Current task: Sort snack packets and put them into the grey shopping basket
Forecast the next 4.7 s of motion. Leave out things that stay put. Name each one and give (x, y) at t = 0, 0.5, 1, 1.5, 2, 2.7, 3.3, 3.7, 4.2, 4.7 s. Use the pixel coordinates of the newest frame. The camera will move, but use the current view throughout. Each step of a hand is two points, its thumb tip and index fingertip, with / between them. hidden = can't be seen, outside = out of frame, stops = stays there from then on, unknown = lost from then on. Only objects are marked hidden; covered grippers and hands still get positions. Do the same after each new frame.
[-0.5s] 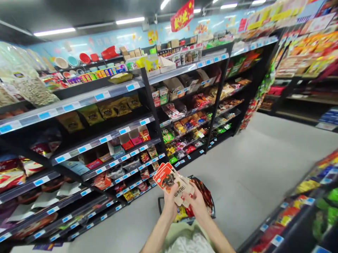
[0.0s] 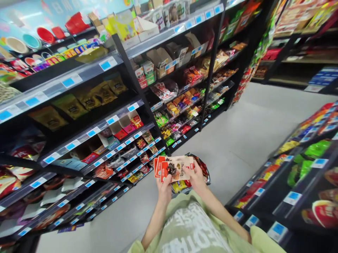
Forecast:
stack of cream and red snack packets: (174, 169) (187, 174) (185, 179) (182, 178) (182, 179) (180, 178) stops
left hand: (171, 173)/(162, 162) (184, 184)/(182, 172) (180, 176)/(175, 167) (174, 174)/(172, 168) (175, 174)/(174, 169) (174, 171)/(174, 169) (170, 171)/(170, 169) (171, 170)/(170, 168) (175, 170)/(174, 169) (170, 170)/(171, 170)
right hand: (184, 167)/(187, 160) (190, 161)/(188, 158) (184, 166)/(186, 162) (188, 162)/(185, 162) (191, 161)/(189, 159) (179, 169)/(180, 165) (187, 163)/(184, 160) (194, 159)/(193, 157) (185, 164)/(179, 165) (182, 168)/(184, 167)

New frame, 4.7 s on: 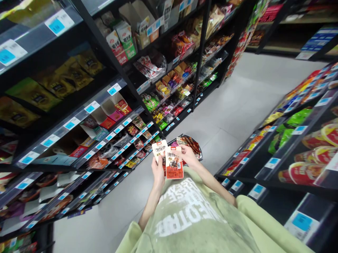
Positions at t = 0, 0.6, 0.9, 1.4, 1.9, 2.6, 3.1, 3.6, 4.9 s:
stack of cream and red snack packets: (171, 161) (173, 165) (170, 167) (172, 166) (170, 162) (168, 165) (163, 170) (163, 172) (151, 155)
left hand: (161, 155)/(162, 155) (166, 159)/(164, 155) (170, 161)/(167, 156) (169, 163)/(166, 157) (167, 161)/(162, 151) (157, 147)/(165, 148) (154, 167)/(166, 154) unknown
right hand: (173, 152)/(176, 151) (177, 152)/(176, 154) (171, 161)/(169, 150) (172, 156)/(172, 146) (168, 165)/(165, 157) (165, 166)/(165, 158) (159, 170)/(157, 160) (161, 176)/(159, 170) (154, 150)/(151, 150)

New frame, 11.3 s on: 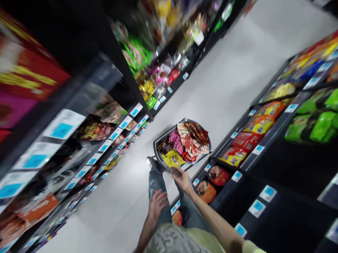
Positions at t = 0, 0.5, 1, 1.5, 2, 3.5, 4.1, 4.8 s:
stack of brown and green snack packets: (172, 171) (154, 226) outside outside outside outside outside outside

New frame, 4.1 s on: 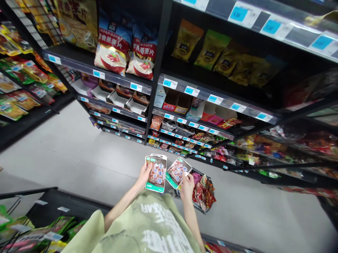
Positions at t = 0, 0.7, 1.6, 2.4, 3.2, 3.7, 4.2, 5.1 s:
stack of brown and green snack packets: (157, 174) (159, 173) (158, 173) (163, 169) (157, 174) (155, 162) (157, 159) (189, 162)
left hand: (153, 163)/(154, 163) (155, 162)/(156, 164) (156, 163)/(151, 159) (159, 165)/(153, 157) (159, 170)/(157, 163) (155, 161)/(151, 155) (163, 164)/(159, 156) (187, 164)/(184, 158)
right hand: (182, 173)/(185, 175) (163, 173)/(166, 173) (169, 170)/(165, 170) (168, 168)/(169, 165) unknown

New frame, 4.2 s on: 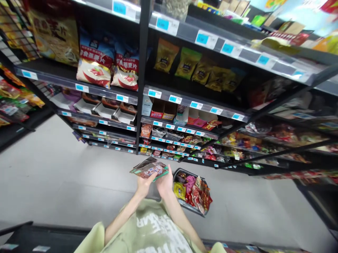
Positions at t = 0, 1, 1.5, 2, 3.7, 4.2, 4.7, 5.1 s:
stack of brown and green snack packets: (150, 169) (181, 167) (209, 173) (207, 139) hidden hidden hidden hidden
left hand: (156, 173)/(151, 165) (179, 169)/(176, 164) (209, 177)/(201, 166) (205, 142)/(209, 137) unknown
right hand: (168, 164)/(158, 163) (183, 172)/(184, 168) unknown

